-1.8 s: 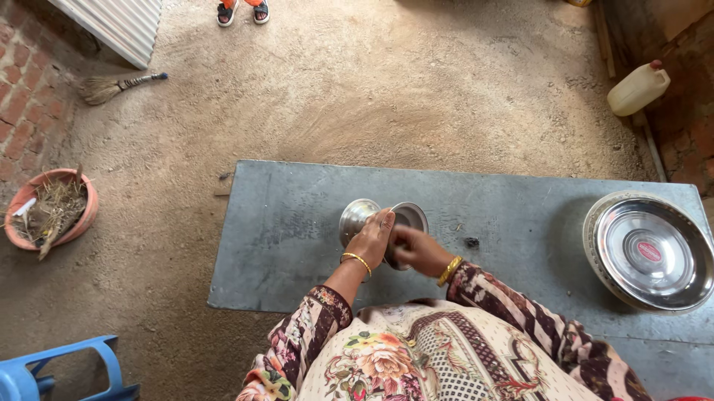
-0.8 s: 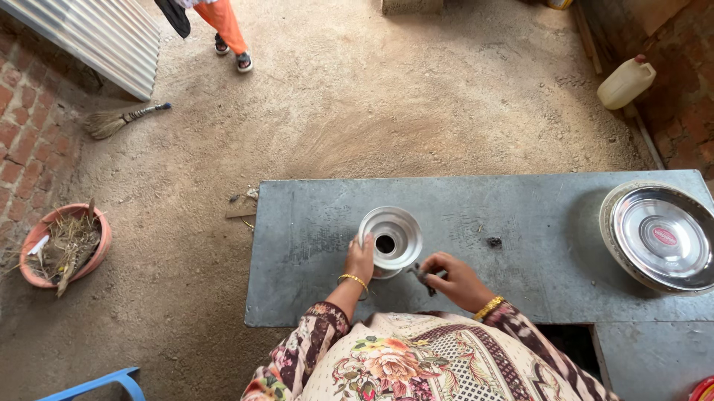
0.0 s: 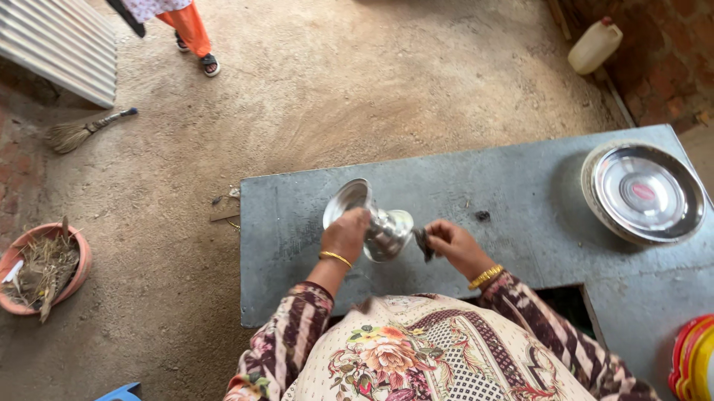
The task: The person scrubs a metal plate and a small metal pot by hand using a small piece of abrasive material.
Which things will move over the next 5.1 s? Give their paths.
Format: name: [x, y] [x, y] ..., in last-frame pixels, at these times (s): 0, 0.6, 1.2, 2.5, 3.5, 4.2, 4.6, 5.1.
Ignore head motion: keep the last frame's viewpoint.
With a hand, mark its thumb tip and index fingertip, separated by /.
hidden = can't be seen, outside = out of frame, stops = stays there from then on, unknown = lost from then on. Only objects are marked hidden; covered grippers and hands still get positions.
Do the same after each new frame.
hourglass-shaped steel pot: [371, 223] [401, 217] [407, 220] [408, 202] [407, 183] [411, 204] [345, 143] [382, 176]
small dark scrubbing pad: [425, 243] [380, 212] [383, 191] [391, 171] hidden hidden [392, 208] [388, 205]
left hand: [367, 213]/[365, 218] [370, 198]/[377, 210] [360, 195]/[370, 218] [385, 186]/[385, 210] [366, 145]/[384, 188] [351, 166]/[360, 191] [281, 151]/[306, 142] [354, 169]/[360, 183]
right hand: [429, 238]/[424, 237] [378, 244]/[384, 182] [369, 229]/[392, 171] [368, 218]/[386, 152] [363, 196]/[374, 153] [397, 184]/[365, 195] [390, 208]/[380, 206] [392, 195]/[382, 164]

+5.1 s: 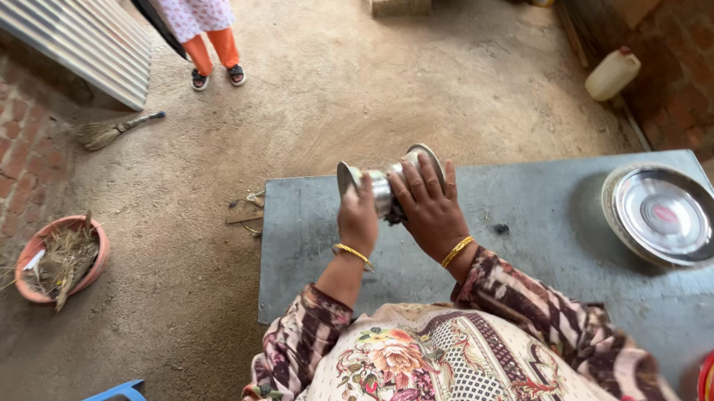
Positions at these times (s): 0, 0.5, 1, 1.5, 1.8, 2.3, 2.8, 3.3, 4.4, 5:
hourglass-shaped steel pot: [392, 186] [415, 197] [426, 221] [422, 225] [428, 229] [434, 216] [453, 231] [443, 212] [451, 185] [449, 201]
small dark scrubbing pad: [396, 214] [425, 224] [448, 232] [432, 232] [446, 217] [445, 228] [467, 192] [495, 211] [494, 198] [494, 199]
left hand: [365, 178]/[370, 193] [457, 217]/[432, 208] [453, 222]/[435, 225] [403, 215]/[401, 227] [451, 225]/[436, 234] [421, 212]/[415, 221] [450, 221]/[436, 226] [426, 207]/[415, 219] [470, 200]/[453, 216] [467, 207]/[460, 201]
right hand: [400, 205]/[392, 173] [429, 217]/[421, 200] [437, 233]/[428, 207] [432, 255]/[425, 217] [441, 250]/[438, 196] [443, 226]/[439, 197] [466, 226]/[444, 210] [491, 206]/[470, 186] [495, 177]/[487, 188] [484, 185]/[483, 167]

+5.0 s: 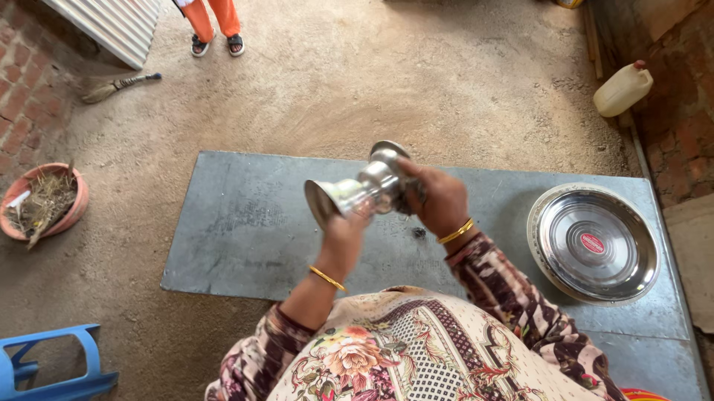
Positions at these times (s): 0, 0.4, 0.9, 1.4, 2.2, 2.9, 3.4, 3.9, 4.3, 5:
hourglass-shaped steel pot: [361, 189] [361, 185] [365, 178] [360, 194] [352, 190] [362, 205] [378, 203] [373, 198] [353, 200] [337, 192]
small dark scrubbing pad: [411, 195] [406, 190] [419, 187] [420, 173] [411, 166] hidden hidden hidden hidden [382, 217]
left hand: [368, 197]/[371, 191] [382, 207]/[358, 194] [387, 220]/[370, 187] [380, 234]/[367, 207] [347, 197]/[335, 198] [361, 197]/[356, 204] [404, 232]/[386, 206] [392, 234]/[385, 213] [358, 202]/[355, 203] [310, 190]/[317, 205]
right hand: [404, 180]/[404, 161] [400, 175]/[398, 145] [418, 170]/[419, 153] [413, 164]/[410, 139] [425, 153]/[405, 148] [403, 183]/[400, 165] [414, 182]/[403, 178] [410, 166]/[397, 159] [396, 191]/[397, 171] [388, 188]/[365, 191]

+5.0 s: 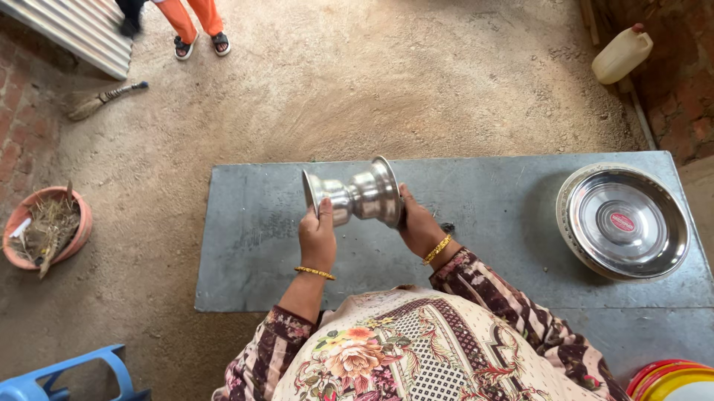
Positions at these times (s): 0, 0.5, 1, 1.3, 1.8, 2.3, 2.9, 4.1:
hourglass-shaped steel pot: [354, 196] [352, 201] [354, 208] [354, 221] [353, 216] [358, 221] [351, 231] [363, 232]
small dark scrubbing pad: [402, 216] [399, 232] [396, 253] [408, 234] [353, 227] [381, 225] [381, 231] [359, 207]
left hand: [327, 199]/[335, 212] [319, 198]/[335, 210] [325, 198]/[335, 217] [339, 206]/[340, 213] [327, 192]/[341, 203] [360, 232]/[359, 223] [342, 230]/[332, 234] [310, 212]/[346, 218]
right hand: [405, 187]/[380, 191] [402, 198]/[384, 191] [395, 224]/[386, 242] [396, 223]/[397, 241] [350, 252]/[351, 211] [365, 262]/[371, 217] [366, 261]/[367, 215] [330, 243]/[359, 167]

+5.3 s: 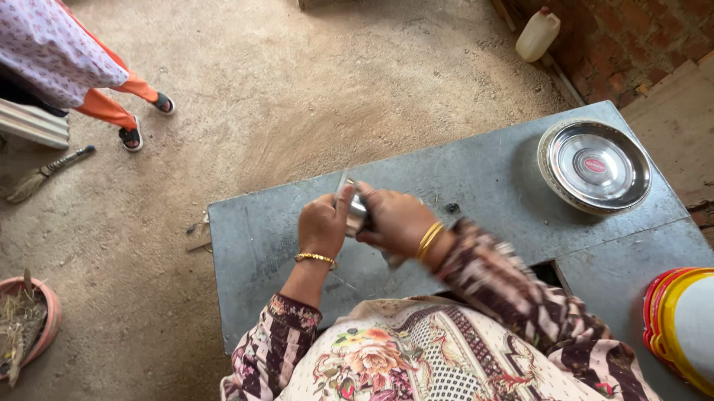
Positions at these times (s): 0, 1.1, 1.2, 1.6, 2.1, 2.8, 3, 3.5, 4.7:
hourglass-shaped steel pot: [377, 217] [400, 240] [393, 235] [351, 227] [359, 227] [341, 231] [337, 232] [333, 235] [339, 244]
small dark scrubbing pad: [366, 214] [415, 224] [413, 221] [409, 195] [404, 163] [374, 214] [373, 219] [363, 227] [367, 248]
left hand: [350, 187]/[343, 210] [404, 214]/[376, 223] [394, 220]/[360, 193] [391, 258]/[376, 228] [374, 245]/[334, 213] [353, 253]/[324, 210] [350, 253]/[323, 210] [343, 255]/[333, 210] [350, 266]/[344, 219]
right hand: [356, 240]/[361, 193] [407, 244]/[381, 220] [404, 243]/[379, 213] [374, 250]/[358, 222] [403, 165]/[390, 157] [372, 233]/[361, 205] [368, 239]/[358, 210] [368, 239]/[359, 230] [355, 262]/[353, 248]

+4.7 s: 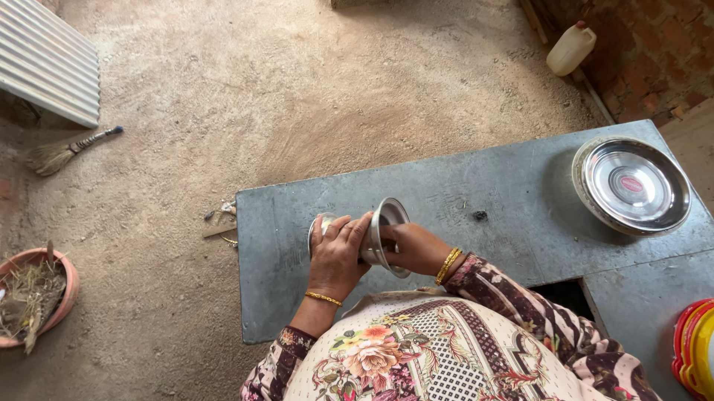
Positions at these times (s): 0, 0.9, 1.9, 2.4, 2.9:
hourglass-shaped steel pot: [363, 237] [373, 232] [366, 225] [402, 209] [444, 220]
small dark scrubbing pad: [389, 244] [394, 206] [408, 238] [434, 236] [462, 242]
left hand: [371, 261]/[370, 213] [378, 255]/[374, 208] [371, 248]/[369, 202] [398, 237]/[413, 190] [437, 243]/[455, 197]
right hand: [377, 257]/[375, 243] [397, 219]/[395, 208] [411, 245]/[408, 235] [432, 247]/[427, 234] [457, 241]/[451, 226]

